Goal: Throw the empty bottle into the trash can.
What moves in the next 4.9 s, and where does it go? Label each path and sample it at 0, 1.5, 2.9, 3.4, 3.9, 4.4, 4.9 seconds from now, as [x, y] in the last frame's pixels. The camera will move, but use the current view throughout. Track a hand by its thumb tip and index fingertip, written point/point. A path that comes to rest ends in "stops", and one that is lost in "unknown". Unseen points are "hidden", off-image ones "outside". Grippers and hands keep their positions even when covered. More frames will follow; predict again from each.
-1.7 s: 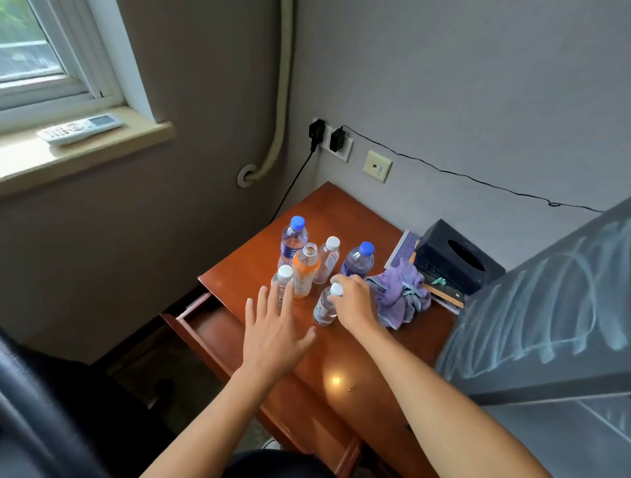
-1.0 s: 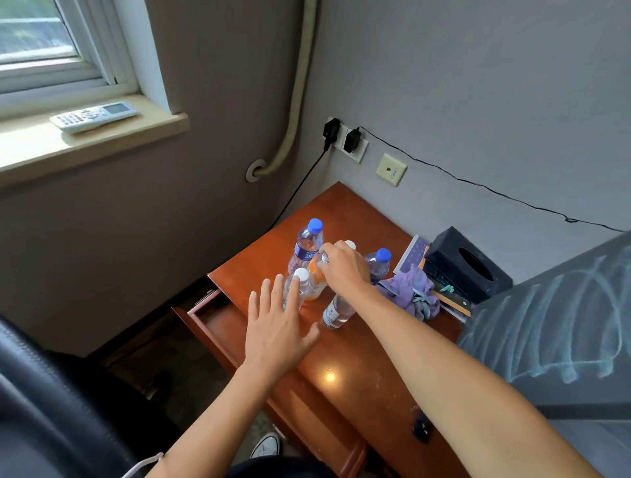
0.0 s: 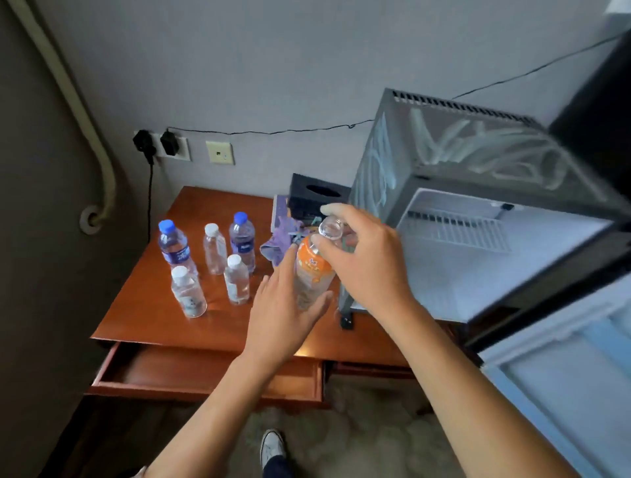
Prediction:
uncapped bottle with orange label: [315, 262] outside outside outside outside outside outside
left hand: [332, 291]/[302, 245] outside outside outside outside outside outside
right hand: [317, 237]/[323, 210] outside outside outside outside outside outside

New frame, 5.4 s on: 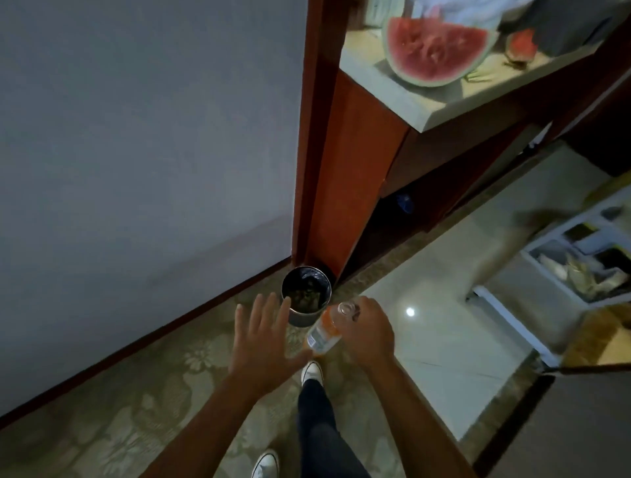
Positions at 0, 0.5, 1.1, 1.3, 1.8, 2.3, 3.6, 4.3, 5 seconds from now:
uncapped bottle with orange label: [329, 328] [320, 270] [303, 285] [301, 292] [299, 293] [299, 293] hidden hidden hidden
left hand: [315, 344]/[286, 301] [320, 296]/[296, 269] [299, 299]/[282, 281] [298, 305]/[284, 289] [297, 306]/[283, 289] [291, 293]/[271, 275] outside unknown
right hand: [336, 308]/[345, 310] [325, 271]/[331, 268] [308, 289]/[312, 285] [303, 296]/[306, 293] [302, 300]/[305, 293] [295, 297]/[298, 283] outside unknown

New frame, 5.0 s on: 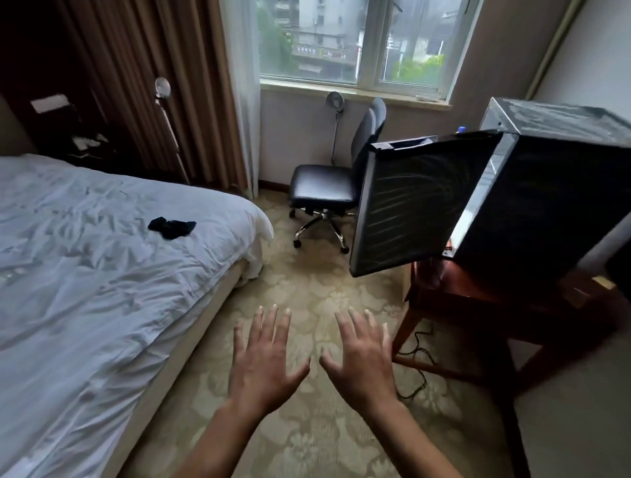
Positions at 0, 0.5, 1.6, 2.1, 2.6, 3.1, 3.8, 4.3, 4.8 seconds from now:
clear bottle with white cap: hidden [464, 156] [464, 156] [464, 156] [464, 156] [464, 156] [464, 146] [457, 117] [400, 133]
left hand: [310, 356]/[287, 312] [269, 247]/[258, 225] [309, 160]/[310, 149] [340, 141]/[346, 134] [384, 126]/[392, 118] [436, 120]/[443, 112] [439, 120]/[442, 117] [430, 117]/[439, 108] [390, 126]/[407, 119]
right hand: [323, 348]/[337, 309] [280, 242]/[296, 223] [311, 165]/[325, 162] [342, 144]/[357, 142] [389, 134]/[404, 131] [454, 127]/[463, 127] [468, 135]/[470, 135] [458, 101]/[466, 99] [399, 113]/[408, 111]

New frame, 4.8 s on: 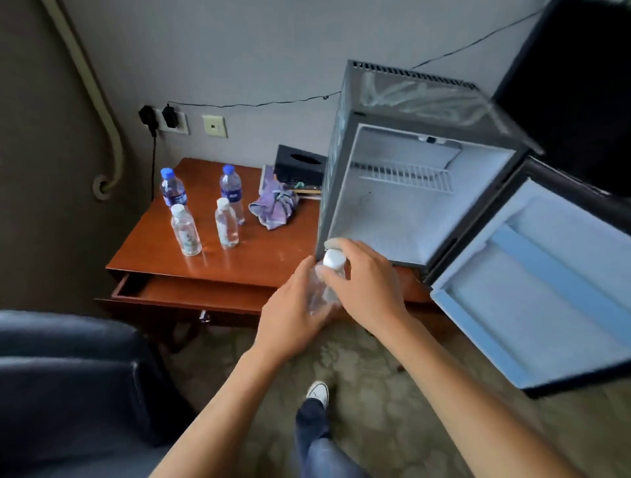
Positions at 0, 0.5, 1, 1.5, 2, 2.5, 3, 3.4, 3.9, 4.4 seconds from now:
clear bottle with white cap: [325, 282] [536, 398] outside outside outside outside outside outside outside outside
left hand: [342, 300]/[316, 253] [567, 439]/[562, 384] outside outside outside outside outside outside outside outside
right hand: [320, 266]/[327, 242] [554, 375]/[563, 377] outside outside outside outside outside outside outside outside

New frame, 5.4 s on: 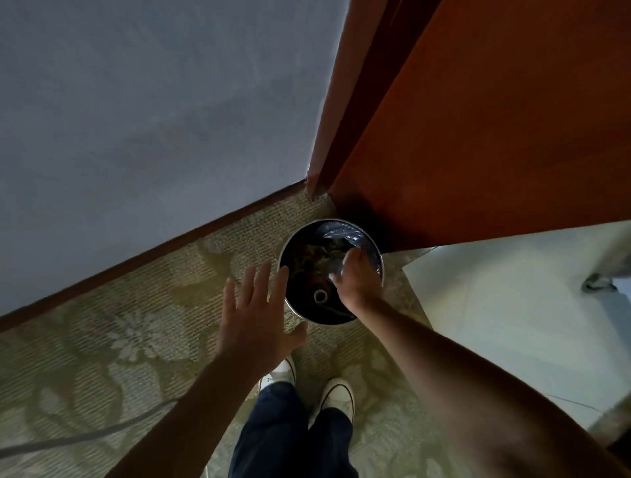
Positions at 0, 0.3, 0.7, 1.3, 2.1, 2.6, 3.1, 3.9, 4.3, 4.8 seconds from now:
left hand: [306, 328]/[278, 280] [295, 318]/[266, 268] [265, 410]/[173, 299] unknown
right hand: [329, 273]/[348, 259] [338, 274]/[342, 258] [340, 339]/[347, 275] unknown

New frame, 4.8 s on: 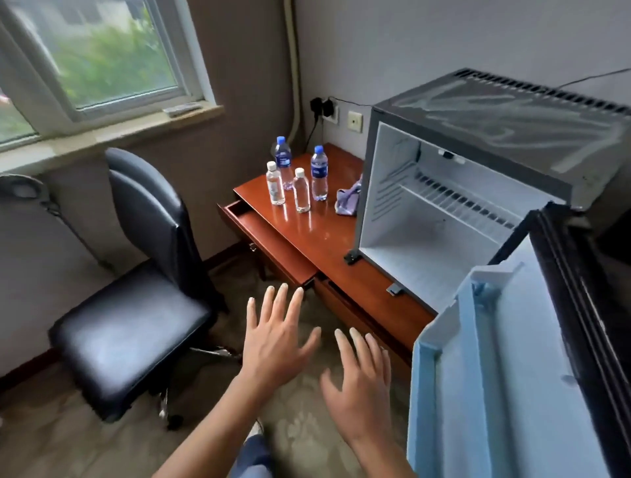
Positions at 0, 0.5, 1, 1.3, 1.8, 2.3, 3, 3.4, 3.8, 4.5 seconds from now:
bottle with blue cap and label: [283, 162] [283, 162] [283, 162] [283, 162] [282, 160] [270, 156] [204, 198] [267, 305] outside hidden
left hand: [319, 328]/[297, 291] [249, 241]/[244, 215] [219, 191]/[216, 171] [221, 167]/[220, 153] [215, 149]/[208, 140] [196, 149]/[186, 136] [181, 210]/[186, 180] [228, 321]/[250, 293] outside unknown
right hand: [324, 373]/[336, 334] [269, 265]/[285, 243] [244, 205]/[256, 185] [251, 167]/[261, 153] [270, 144]/[274, 134] [264, 138]/[264, 130] [161, 157]/[163, 142] [203, 255]/[233, 244] outside unknown

